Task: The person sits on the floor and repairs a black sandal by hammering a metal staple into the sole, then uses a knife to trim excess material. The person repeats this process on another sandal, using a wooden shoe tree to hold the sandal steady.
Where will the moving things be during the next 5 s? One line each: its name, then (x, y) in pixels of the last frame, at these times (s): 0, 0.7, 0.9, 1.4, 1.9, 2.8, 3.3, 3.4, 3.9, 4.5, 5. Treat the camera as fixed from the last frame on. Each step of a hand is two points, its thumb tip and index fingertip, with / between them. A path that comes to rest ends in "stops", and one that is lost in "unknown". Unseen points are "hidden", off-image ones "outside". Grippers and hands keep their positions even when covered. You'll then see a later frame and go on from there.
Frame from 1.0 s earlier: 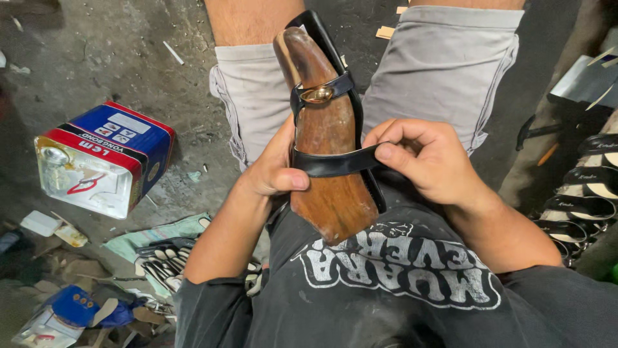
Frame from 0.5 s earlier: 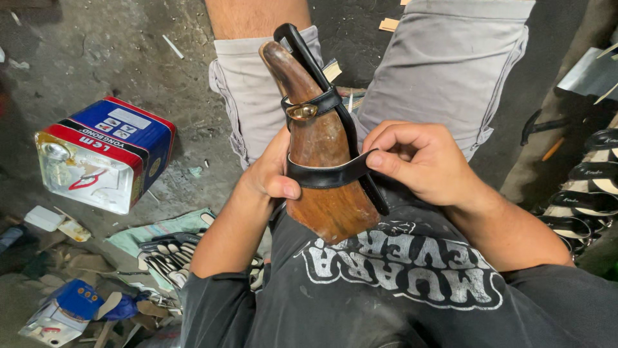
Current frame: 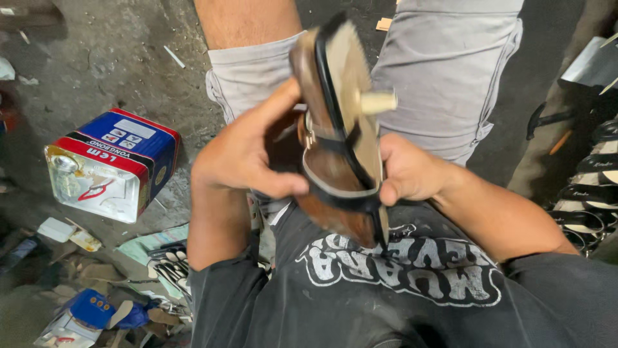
black sandal on a wooden shoe last: (343, 130) (353, 97) (369, 106) (415, 48) (381, 64) (423, 57) (411, 62) (410, 62) (408, 56) (412, 57) (412, 61)
red utility knife: hidden hidden (512, 20) (512, 20) (541, 17) (541, 70) (473, 73) (467, 72) (435, 105) (436, 106) (436, 110)
left hand: (309, 199)/(328, 81) (360, 156)/(331, 71) (366, 161)/(348, 74) (400, 64)/(386, 23) (363, 30)/outside (406, 63)/(399, 47) (421, 83)/(402, 73) (411, 82)/(398, 73) (394, 77)/(390, 70) stops
right hand: (380, 199)/(334, 177) (371, 168)/(369, 135) (385, 135)/(389, 79) (410, 79)/(437, 80) outside/(525, 3) (481, 64)/(483, 54) (425, 84)/(425, 82) (422, 78)/(422, 80) (436, 120)/(429, 90) (448, 116)/(427, 105) (451, 118)/(422, 113)

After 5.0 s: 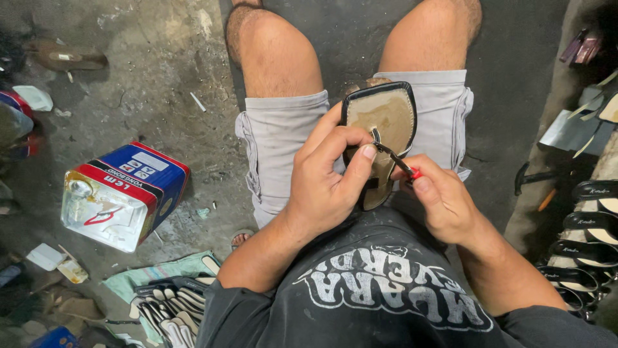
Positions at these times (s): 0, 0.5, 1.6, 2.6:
red utility knife: (408, 170) (399, 171) (400, 173) (393, 176)
left hand: (368, 147)/(366, 141) (370, 151)/(367, 143) (373, 156)/(371, 150) (378, 155)/(371, 151)
right hand: (418, 178)/(397, 172) (396, 183)/(395, 169) (401, 187)/(390, 187) (386, 187)/(387, 192)

